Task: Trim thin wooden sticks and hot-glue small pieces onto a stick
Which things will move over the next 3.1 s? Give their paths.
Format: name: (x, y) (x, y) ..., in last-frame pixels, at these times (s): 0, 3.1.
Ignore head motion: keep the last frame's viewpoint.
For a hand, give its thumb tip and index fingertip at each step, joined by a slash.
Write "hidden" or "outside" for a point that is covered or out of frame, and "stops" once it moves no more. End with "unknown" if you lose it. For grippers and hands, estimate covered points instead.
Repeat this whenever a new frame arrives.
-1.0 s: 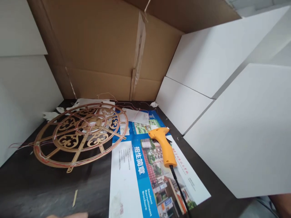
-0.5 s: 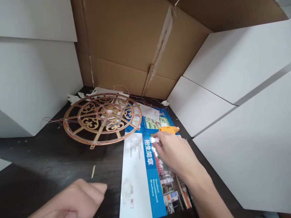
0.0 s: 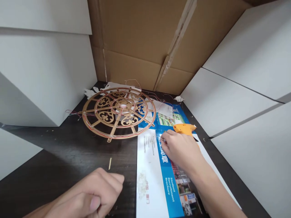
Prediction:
short flat wooden piece: (110, 163) (131, 186)
left hand: (102, 194)/outside (96, 148)/(84, 176)
right hand: (167, 140)/(167, 144) (132, 178)/(124, 175)

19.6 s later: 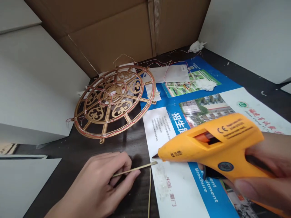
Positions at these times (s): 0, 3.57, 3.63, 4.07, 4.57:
orange hot glue gun: (223, 148) (227, 142) (226, 141) (224, 140) (223, 141)
thin wooden stick: (133, 170) (134, 162) (135, 162) (138, 166) (136, 163)
left hand: (133, 167)/(123, 179) (130, 166)/(132, 166) (131, 166)/(133, 165) (130, 170)/(138, 170) (132, 165)/(137, 163)
right hand: (218, 175)/(236, 181) (229, 180)/(248, 184) (230, 183)/(250, 189) (225, 181)/(242, 192) (224, 180)/(248, 188)

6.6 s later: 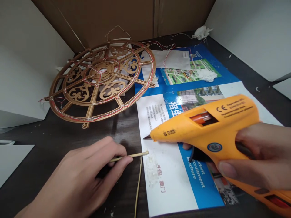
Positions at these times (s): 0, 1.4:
left hand: (125, 159)/(125, 159) (121, 151)/(119, 159)

